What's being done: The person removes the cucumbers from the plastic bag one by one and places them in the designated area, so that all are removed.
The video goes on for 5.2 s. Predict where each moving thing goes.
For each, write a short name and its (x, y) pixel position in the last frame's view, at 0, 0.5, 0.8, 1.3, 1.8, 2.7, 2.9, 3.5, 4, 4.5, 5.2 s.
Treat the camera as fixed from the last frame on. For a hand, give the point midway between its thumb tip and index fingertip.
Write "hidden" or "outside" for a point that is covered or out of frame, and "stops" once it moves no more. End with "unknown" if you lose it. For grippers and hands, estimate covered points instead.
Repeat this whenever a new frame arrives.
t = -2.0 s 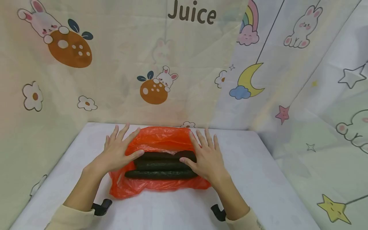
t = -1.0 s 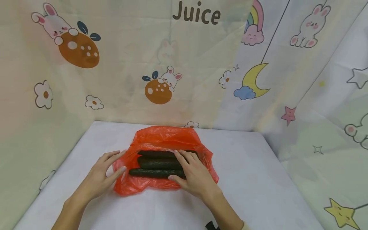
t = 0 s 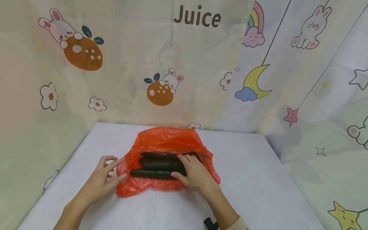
dark green cucumber: (170, 165) (170, 165) (170, 165) (170, 166) (170, 166) (167, 170) (164, 171) (164, 161) (191, 138) (208, 138) (236, 139)
left hand: (126, 168) (132, 174) (131, 177) (129, 179) (131, 180) (130, 178) (130, 179) (132, 186) (132, 179) (127, 179) (129, 180)
right hand: (176, 166) (178, 165) (179, 166) (178, 168) (176, 168) (172, 168) (168, 170) (167, 163) (195, 141) (210, 140) (237, 139)

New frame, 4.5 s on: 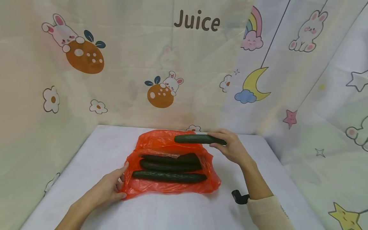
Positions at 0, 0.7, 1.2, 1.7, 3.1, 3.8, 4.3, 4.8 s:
dark green cucumber: (208, 139) (236, 140) (236, 146) (236, 148) stops
left hand: (129, 181) (130, 181) (130, 182) (131, 184) (134, 192) stops
right hand: (211, 141) (236, 141) (236, 146) (237, 149) (238, 150) (227, 141) (215, 139) (201, 140)

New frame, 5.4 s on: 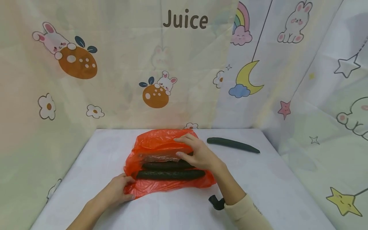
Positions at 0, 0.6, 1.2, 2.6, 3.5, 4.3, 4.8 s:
right hand: (176, 149) (166, 167) (173, 169) (174, 177) (174, 178) (178, 175) (182, 178)

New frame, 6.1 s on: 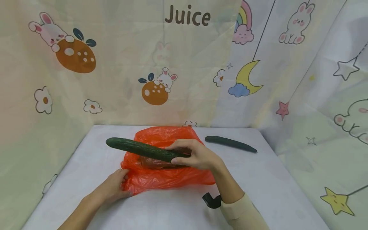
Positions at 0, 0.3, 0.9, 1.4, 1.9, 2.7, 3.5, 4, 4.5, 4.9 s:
dark green cucumber: (155, 153) (153, 131) (179, 123) (203, 132) (218, 139) (231, 146) (230, 152) stops
right hand: (170, 158) (171, 141) (191, 132) (213, 138) (227, 144) (237, 149) (234, 153) (234, 148) (228, 148) (219, 147)

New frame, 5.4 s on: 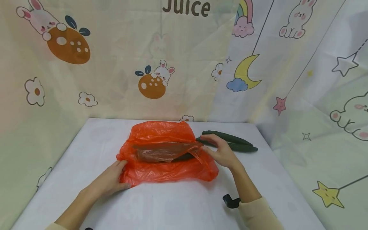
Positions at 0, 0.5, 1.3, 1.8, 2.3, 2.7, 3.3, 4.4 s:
left hand: (131, 176) (133, 166) (133, 163) (134, 162) (134, 163) (134, 163) (131, 167) (127, 182)
right hand: (202, 144) (185, 149) (165, 167) (162, 172) (172, 157) (174, 151) (177, 150) (177, 151)

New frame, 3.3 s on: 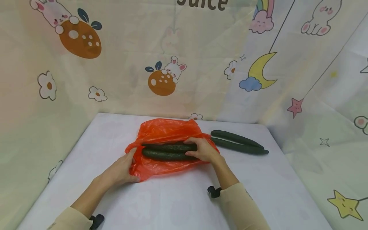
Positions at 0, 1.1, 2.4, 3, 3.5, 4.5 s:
dark green cucumber: (173, 148) (173, 148) (165, 158) (168, 163) (158, 160) (175, 139)
left hand: (140, 165) (135, 179) (136, 178) (138, 176) (139, 174) (136, 179)
right hand: (185, 150) (186, 151) (181, 159) (189, 162) (179, 159) (199, 142)

